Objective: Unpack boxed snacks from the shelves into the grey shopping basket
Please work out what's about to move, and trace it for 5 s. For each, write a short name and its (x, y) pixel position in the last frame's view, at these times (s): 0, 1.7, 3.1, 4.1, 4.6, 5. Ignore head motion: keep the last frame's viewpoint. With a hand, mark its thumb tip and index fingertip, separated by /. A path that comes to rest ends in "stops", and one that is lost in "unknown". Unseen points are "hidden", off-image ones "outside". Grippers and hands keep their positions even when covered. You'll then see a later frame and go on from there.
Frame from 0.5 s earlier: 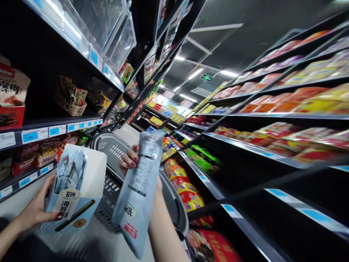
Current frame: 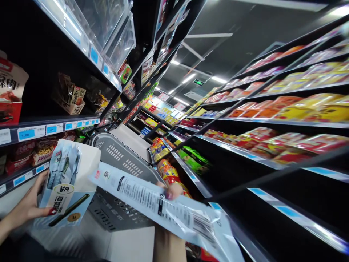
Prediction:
right hand: (191, 204)/(162, 200) (130, 182)/(133, 185) (165, 195)/(151, 195) (132, 189)/(136, 192) (82, 175)/(81, 175) (127, 149)/(126, 155)

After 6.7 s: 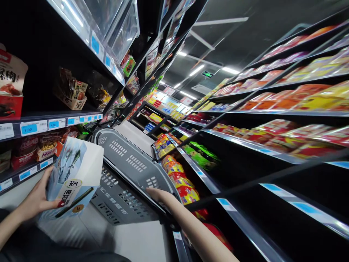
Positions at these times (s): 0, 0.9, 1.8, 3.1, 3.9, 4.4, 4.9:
light blue seaweed packet: hidden hidden hidden hidden (144, 160) (130, 166) (117, 171)
right hand: (139, 190)/(143, 190) (101, 153)/(102, 159) unknown

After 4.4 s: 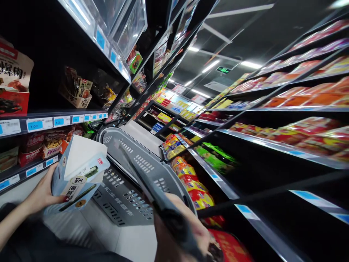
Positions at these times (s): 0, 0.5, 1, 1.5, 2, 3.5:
light blue seaweed packet: (136, 164) (122, 169) (157, 171) hidden hidden hidden

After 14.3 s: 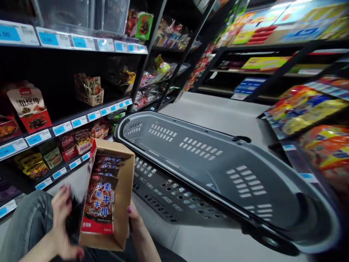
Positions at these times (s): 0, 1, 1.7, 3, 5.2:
red and brown cardboard snack box: (108, 195) (104, 206) (106, 211) (105, 210) (101, 209)
dark red vegetarian steak packet: (100, 204) (102, 215) (111, 197) (153, 225) hidden
dark red vegetarian steak packet: hidden hidden hidden (103, 213) (120, 207)
left hand: (89, 239)/(84, 202) (96, 204)/(95, 180) (96, 197)/(96, 185) (97, 198)/(99, 191) (97, 195)/(97, 187)
right hand: (127, 205)/(113, 180) (112, 202)/(110, 199) (127, 185)/(126, 188) (141, 189)/(135, 196) (135, 186)/(138, 192)

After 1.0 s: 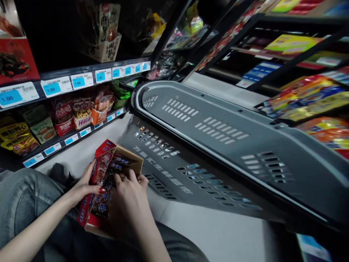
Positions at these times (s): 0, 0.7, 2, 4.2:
dark red vegetarian steak packet: (105, 198) (120, 182) (186, 224) hidden
dark red vegetarian steak packet: hidden hidden (105, 195) (133, 195)
left hand: (98, 187)/(96, 158) (98, 179)/(97, 163) (100, 180)/(100, 171) (100, 177)/(97, 166)
right hand: (116, 184)/(114, 181) (146, 169)/(141, 172) (168, 176)/(154, 182) (157, 171)/(158, 178)

